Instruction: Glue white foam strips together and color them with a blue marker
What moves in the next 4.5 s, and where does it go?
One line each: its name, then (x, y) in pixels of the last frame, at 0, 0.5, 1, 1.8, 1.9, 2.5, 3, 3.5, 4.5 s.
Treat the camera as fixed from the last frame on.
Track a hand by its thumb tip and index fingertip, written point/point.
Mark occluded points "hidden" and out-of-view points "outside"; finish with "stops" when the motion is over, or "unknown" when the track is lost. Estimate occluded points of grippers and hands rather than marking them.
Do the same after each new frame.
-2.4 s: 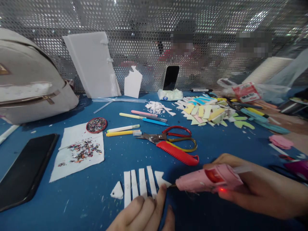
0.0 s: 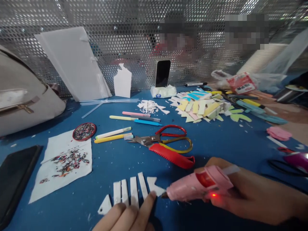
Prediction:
pink hot glue gun: (205, 184) (205, 187) (201, 184) (205, 179) (204, 180) (204, 181) (200, 181) (199, 182) (210, 163)
right hand: (206, 194)/(209, 198) (208, 200)/(205, 198) (205, 198)/(205, 197) (205, 191)/(213, 194) (205, 190)/(214, 194) (205, 195)/(210, 196) (200, 191)/(208, 196) (199, 192)/(205, 195) (204, 174)/(214, 187)

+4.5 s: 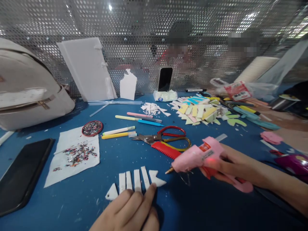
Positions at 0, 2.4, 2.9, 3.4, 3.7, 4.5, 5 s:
pink hot glue gun: (206, 157) (234, 142) stops

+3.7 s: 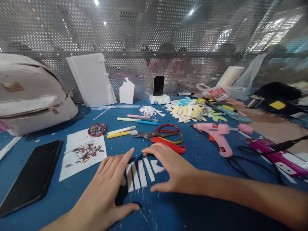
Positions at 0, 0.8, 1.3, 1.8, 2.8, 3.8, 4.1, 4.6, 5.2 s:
left hand: (133, 197)/(134, 150) (121, 186)/(124, 144) (124, 170)/(123, 144) (119, 171)/(124, 145) (123, 180)/(128, 146) (126, 183)/(131, 147) (126, 181)/(133, 146) (127, 181)/(134, 147) (135, 179)/(140, 145)
right hand: (150, 193)/(142, 153) (153, 181)/(143, 154) (154, 182)/(144, 154) (154, 181)/(144, 154) (153, 181)/(143, 155) (153, 185)/(142, 154) (152, 184)/(141, 154) (153, 181)/(141, 154) (151, 185)/(141, 155)

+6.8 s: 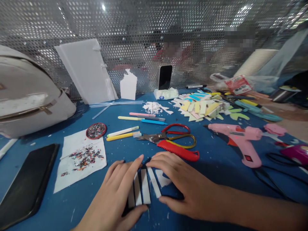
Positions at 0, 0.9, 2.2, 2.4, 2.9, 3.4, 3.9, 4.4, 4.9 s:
blue marker: (154, 122) (154, 122) (154, 122) (154, 122) (154, 122) hidden hidden hidden (161, 120)
left hand: (136, 194)/(144, 158) (140, 194)/(146, 158) (143, 197)/(147, 161) (144, 202)/(150, 170) (132, 204)/(145, 198) (144, 140)/(144, 130) (141, 138)/(140, 130) (138, 132)/(138, 126) (143, 133)/(144, 128)
right hand: (164, 196)/(146, 166) (162, 194)/(145, 166) (159, 202)/(145, 168) (159, 192)/(147, 169) (153, 127)/(148, 122) unknown

